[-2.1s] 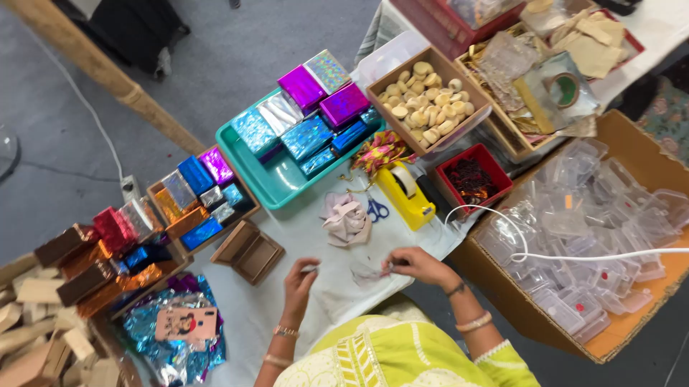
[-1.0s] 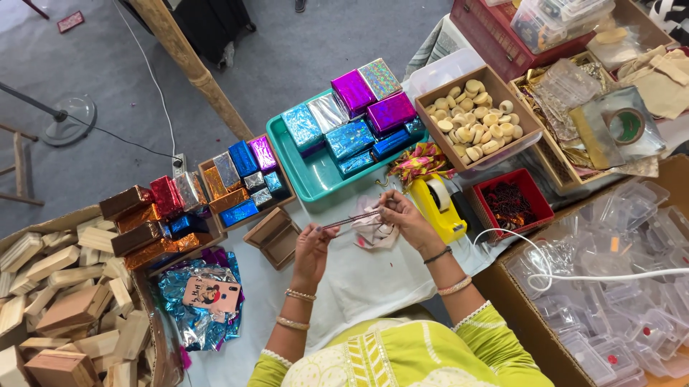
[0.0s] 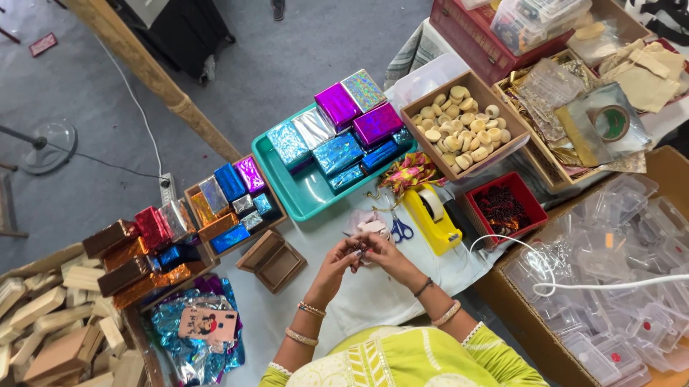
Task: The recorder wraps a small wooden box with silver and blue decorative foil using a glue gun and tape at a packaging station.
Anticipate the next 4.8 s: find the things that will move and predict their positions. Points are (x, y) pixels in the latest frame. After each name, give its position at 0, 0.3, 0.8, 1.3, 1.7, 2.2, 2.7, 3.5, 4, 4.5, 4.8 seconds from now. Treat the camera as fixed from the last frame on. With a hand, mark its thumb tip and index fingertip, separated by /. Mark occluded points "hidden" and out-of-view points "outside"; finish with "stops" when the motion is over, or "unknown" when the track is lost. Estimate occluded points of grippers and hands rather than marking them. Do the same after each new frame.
dark beaded string: (358, 248) (371, 246) (417, 242) hidden hidden hidden hidden hidden hidden (321, 253) (324, 253)
green and gold drawstring pouch: hidden hidden hidden hidden hidden (388, 180) (337, 256) (316, 267) (325, 264) (323, 264) (320, 260)
left hand: (354, 253)/(357, 244) (368, 240)/(373, 237) (405, 176)/(407, 167) (439, 165)/(441, 161) (440, 166)/(439, 162) (365, 188)/(364, 187) (321, 261)/(319, 263) (311, 275)/(306, 273) (313, 281)/(318, 271) (322, 272)/(317, 252) (321, 268)/(317, 249)
right hand: (364, 255)/(355, 240) (380, 256)/(371, 255) (411, 243)/(409, 248) (402, 252)/(409, 252) (402, 256)/(406, 256) (395, 253)/(398, 253) (361, 245)/(367, 261) (332, 262)/(332, 260) (335, 266)/(330, 264) (328, 253)/(323, 255) (330, 255)/(328, 256)

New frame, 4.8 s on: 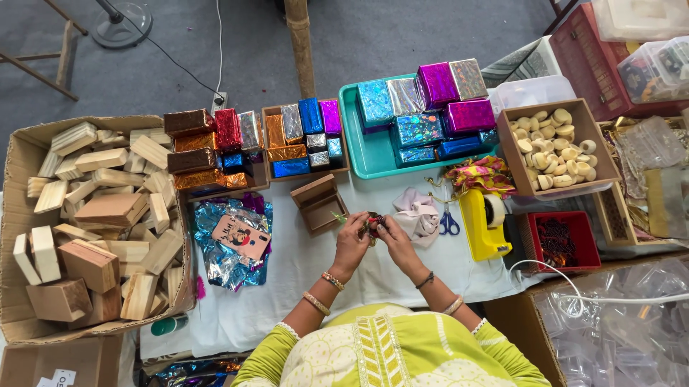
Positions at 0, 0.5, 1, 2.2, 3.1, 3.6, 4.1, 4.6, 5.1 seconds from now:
green and gold drawstring pouch: (367, 227) (373, 227) (374, 225) (376, 227) (370, 221) (353, 225) (318, 213) (317, 209) (322, 210)
left hand: (366, 234)/(369, 215) (371, 233)/(375, 214) (372, 234)/(375, 213) (344, 220)/(348, 214) (353, 240)/(352, 226) (355, 237)/(355, 229) (311, 230)/(314, 217) (323, 230)/(320, 226) (318, 226)/(318, 211)
right hand: (378, 226)/(375, 226) (383, 231)/(378, 221) (383, 229)/(381, 219) (410, 208)/(407, 199) (371, 225)/(370, 219) (361, 216)/(361, 198) (330, 219)/(323, 211) (325, 222)/(321, 214) (335, 207)/(329, 200)

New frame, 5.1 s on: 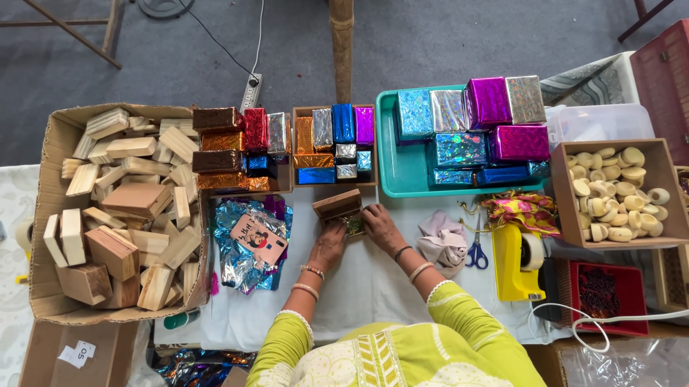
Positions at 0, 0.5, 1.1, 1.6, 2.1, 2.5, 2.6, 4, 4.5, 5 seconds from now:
small hinged wooden box: (339, 213) (338, 215) (343, 220) (345, 221) (346, 222) (347, 222) (348, 223) (374, 226) stops
left hand: (344, 239)/(346, 223) (326, 225)/(326, 219) (321, 226)/(318, 199) (324, 229)/(327, 212) (329, 235)/(330, 219) (331, 240)/(332, 224) (329, 245)/(336, 230) (349, 263)/(350, 255) (279, 279)/(278, 270) (281, 224)/(244, 219)
right hand: (364, 223)/(358, 214) (359, 230)/(353, 218) (352, 242)/(348, 228) (343, 250)/(337, 233) (350, 245)/(348, 230) (370, 241)/(369, 229) (372, 231)/(375, 224) (403, 278)/(400, 260) stops

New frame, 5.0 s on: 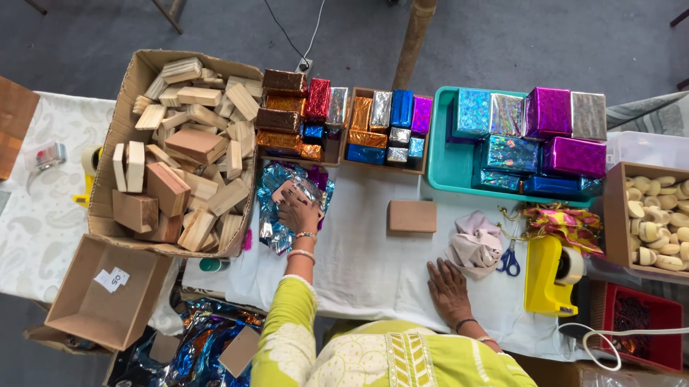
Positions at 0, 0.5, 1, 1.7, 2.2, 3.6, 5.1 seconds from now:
phone in pink cartoon case: (293, 198) (306, 206) (328, 223) (326, 215) (325, 217) (320, 204) (320, 204)
blue and silver foil sheet: (277, 212) (277, 212) (296, 218) (283, 205) (268, 209) (385, 243) (438, 249)
left hand: (316, 201)/(282, 190) (318, 210)/(281, 188) (337, 229)/(306, 211) (292, 232)/(266, 226) (244, 233)/(239, 222) (341, 245)/(344, 228) (393, 240)/(382, 222)
right hand: (431, 282)/(430, 262) (423, 278)/(425, 260) (335, 244)/(338, 232) (337, 225)/(334, 217) (334, 224)/(332, 220) (416, 249)/(413, 245) (464, 234)/(454, 233)

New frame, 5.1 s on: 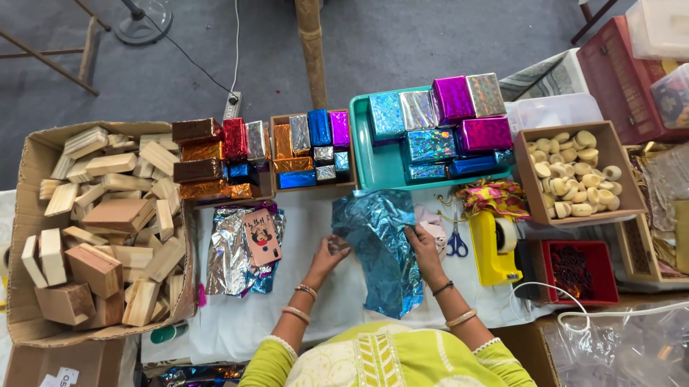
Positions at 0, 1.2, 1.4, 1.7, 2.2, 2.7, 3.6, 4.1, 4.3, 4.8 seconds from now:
small hinged wooden box: (363, 223) (363, 223) (363, 223) (363, 223) (368, 218) (376, 229) (376, 225) (373, 218) (360, 214) (351, 224)
blue and silver foil sheet: (382, 249) (372, 270) (370, 275) (361, 271) (353, 262) (350, 257) (357, 251) (329, 234) (334, 231) (335, 235)
left hand: (349, 250)/(335, 235) (331, 246)/(359, 252) (337, 251)/(349, 254) (318, 241)/(313, 237) (311, 241)/(306, 237) (306, 239)/(300, 232) (342, 206)/(336, 189) (353, 265)/(342, 237) (369, 248)/(347, 221) (342, 261)/(334, 241)
right hand: (407, 228)/(399, 229) (386, 254)/(377, 231) (385, 256)/(380, 237) (384, 251)/(381, 248) (365, 237)/(362, 205) (369, 237)/(370, 219) (387, 232)/(389, 214) (379, 223)/(387, 209) (366, 223)/(376, 205) (359, 237)/(358, 217)

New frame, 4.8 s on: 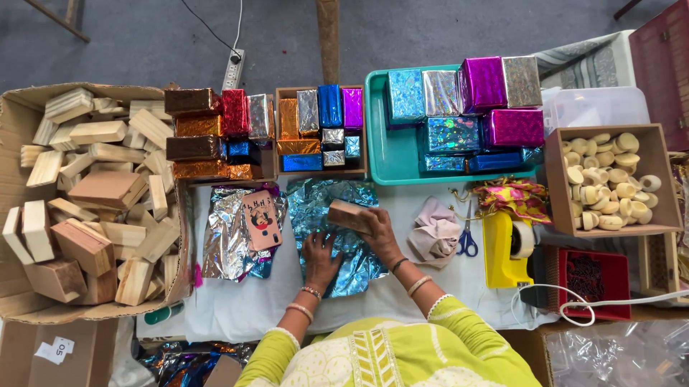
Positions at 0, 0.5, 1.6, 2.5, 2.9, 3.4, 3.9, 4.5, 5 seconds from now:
small hinged wooden box: (353, 217) (347, 232) (351, 226) (351, 227) (351, 227) (351, 227) (351, 227) (351, 227) hidden
blue and silver foil sheet: (336, 236) (344, 241) (344, 241) (344, 241) (344, 241) (353, 244) (350, 248) (350, 245) (370, 226)
left hand: (341, 254)/(334, 233) (338, 255)/(328, 223) (343, 245)/(347, 209) (332, 197)/(338, 175) (336, 189)/(340, 182) (332, 209)/(316, 190) (341, 204)/(353, 177) (343, 199)/(353, 176) (337, 210)/(340, 203)
right hand: (361, 232)/(362, 211) (357, 250)/(361, 228) (386, 233)/(391, 219) (391, 231)/(391, 220) (386, 226)/(388, 216) (374, 197)/(378, 199) (369, 201)/(368, 199) (370, 209)/(366, 200) (383, 219)/(378, 211)

